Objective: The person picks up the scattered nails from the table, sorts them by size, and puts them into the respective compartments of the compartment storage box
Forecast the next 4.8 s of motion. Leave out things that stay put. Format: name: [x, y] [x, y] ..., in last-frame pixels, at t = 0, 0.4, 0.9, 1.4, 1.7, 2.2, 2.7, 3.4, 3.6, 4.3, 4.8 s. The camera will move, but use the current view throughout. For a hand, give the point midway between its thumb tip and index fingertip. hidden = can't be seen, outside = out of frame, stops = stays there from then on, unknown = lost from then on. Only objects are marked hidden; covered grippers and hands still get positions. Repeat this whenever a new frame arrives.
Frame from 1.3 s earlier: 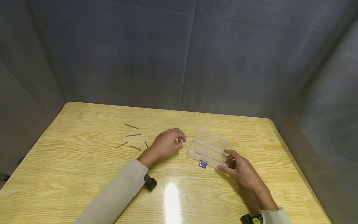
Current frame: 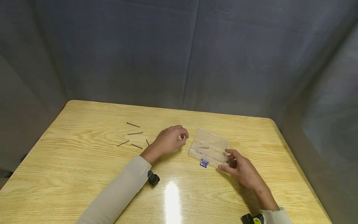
long metal nail: [135, 133] [135, 133] [135, 133] [135, 133] [135, 133] [135, 133] [135, 132] [136, 132] [135, 133] [137, 131] [152, 132]
left hand: [187, 137] [171, 135] [153, 130] [139, 130] [135, 132] [132, 133] [131, 134] [132, 135] [131, 135] [136, 135] [150, 135]

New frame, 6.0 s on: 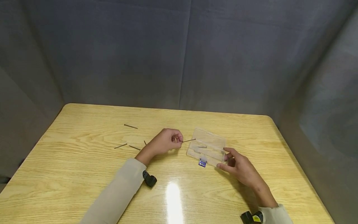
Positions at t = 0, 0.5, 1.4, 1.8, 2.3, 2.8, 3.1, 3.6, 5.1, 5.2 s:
long metal nail: [189, 140] [198, 139] [199, 145] stops
left hand: [182, 142] [191, 140] [180, 138] [167, 133] [150, 127] [133, 124] [130, 123] [128, 123] [130, 126] [132, 125]

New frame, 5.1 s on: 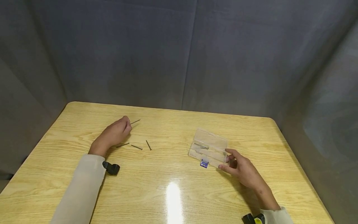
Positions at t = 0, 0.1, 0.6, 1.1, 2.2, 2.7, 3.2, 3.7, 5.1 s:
long metal nail: [134, 123] [134, 123] [152, 126] [167, 133] [201, 140] [201, 146] stops
left hand: [132, 125] [134, 125] [151, 128] [166, 131] [199, 137] [191, 137] [175, 136] [162, 135] [128, 141]

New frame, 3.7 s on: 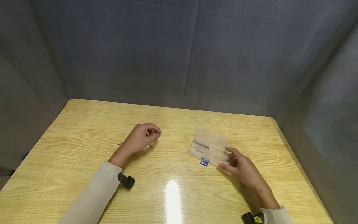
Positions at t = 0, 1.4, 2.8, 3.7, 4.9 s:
short metal nail: [120, 144] [124, 143] [127, 141] [154, 137] [185, 138]
left hand: [162, 133] [129, 139] [133, 138] [158, 136] [189, 138]

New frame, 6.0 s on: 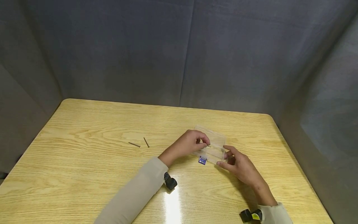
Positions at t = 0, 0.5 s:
short metal nail: [206, 144] [214, 153]
left hand: [207, 143] [216, 147]

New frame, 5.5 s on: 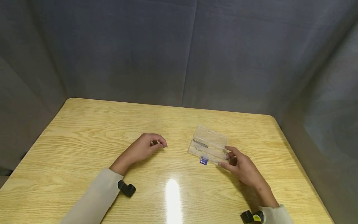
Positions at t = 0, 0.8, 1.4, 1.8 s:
short metal nail: [162, 144] [186, 146] [199, 147] [206, 147]
left hand: [166, 144] [189, 145] [202, 146] [207, 146]

